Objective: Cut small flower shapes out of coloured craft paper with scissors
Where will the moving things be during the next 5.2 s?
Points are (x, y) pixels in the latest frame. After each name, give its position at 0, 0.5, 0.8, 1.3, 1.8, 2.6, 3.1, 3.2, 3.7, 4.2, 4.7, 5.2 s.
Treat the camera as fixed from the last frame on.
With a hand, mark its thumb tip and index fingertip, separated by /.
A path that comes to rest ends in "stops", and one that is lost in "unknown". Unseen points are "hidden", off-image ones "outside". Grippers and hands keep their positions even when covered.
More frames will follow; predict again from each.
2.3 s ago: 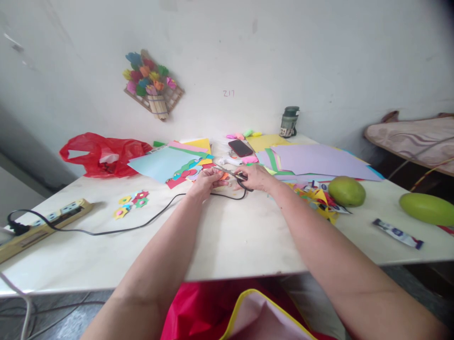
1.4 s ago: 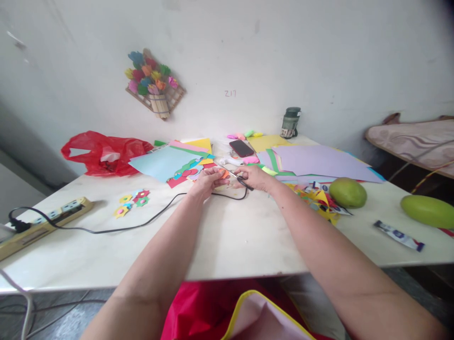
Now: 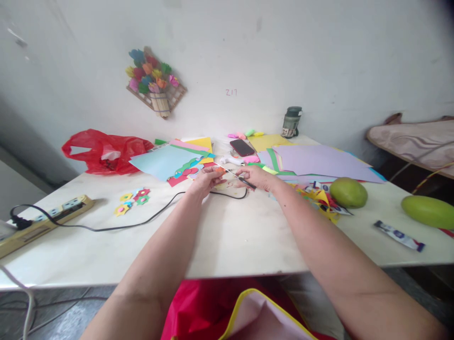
right hand: (233, 187)/(235, 179) (235, 185)/(235, 179) (238, 182)/(241, 182) (238, 179)/(246, 182) (237, 181)/(246, 185) (236, 182)/(237, 178) (236, 183)/(237, 184) (236, 183)/(237, 184) (235, 186)/(238, 184) stops

